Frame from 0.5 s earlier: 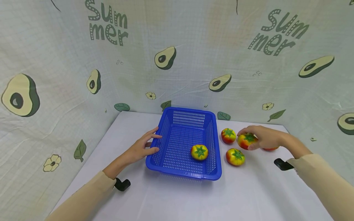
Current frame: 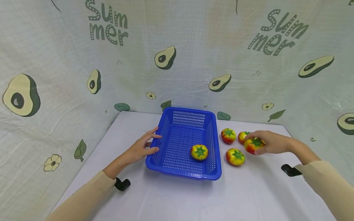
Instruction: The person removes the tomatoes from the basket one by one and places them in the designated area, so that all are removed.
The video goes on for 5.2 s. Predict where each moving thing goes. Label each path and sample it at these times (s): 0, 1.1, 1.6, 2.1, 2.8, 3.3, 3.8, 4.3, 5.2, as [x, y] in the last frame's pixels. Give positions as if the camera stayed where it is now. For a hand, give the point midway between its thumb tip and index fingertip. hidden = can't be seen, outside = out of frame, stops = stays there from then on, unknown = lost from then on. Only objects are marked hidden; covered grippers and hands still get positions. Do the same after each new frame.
red and yellow tomato: [254, 145] [258, 154] [258, 157] stops
right hand: [252, 148] [256, 157] [255, 159] [254, 160] [254, 160] [255, 158] [254, 147] [233, 138] [206, 144]

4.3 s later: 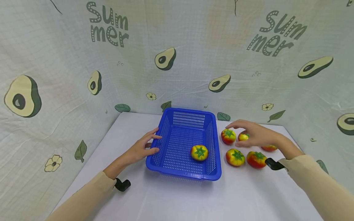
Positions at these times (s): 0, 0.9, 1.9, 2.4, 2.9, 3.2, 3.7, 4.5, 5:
red and yellow tomato: [199, 153] [199, 153] [199, 153] [199, 153] [198, 155] [198, 154] [199, 148] [209, 138] [219, 135]
right hand: [233, 138] [205, 145] [197, 156] [197, 160] [195, 160] [195, 160] [198, 154] [206, 143] [217, 140]

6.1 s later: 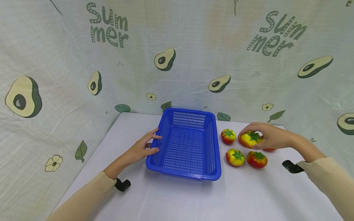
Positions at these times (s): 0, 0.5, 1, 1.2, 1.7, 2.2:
red and yellow tomato: [252, 139] [263, 143] [273, 149] [275, 151] [276, 154] [277, 158]
right hand: [249, 144] [261, 147] [271, 153] [273, 154] [274, 158] [275, 162]

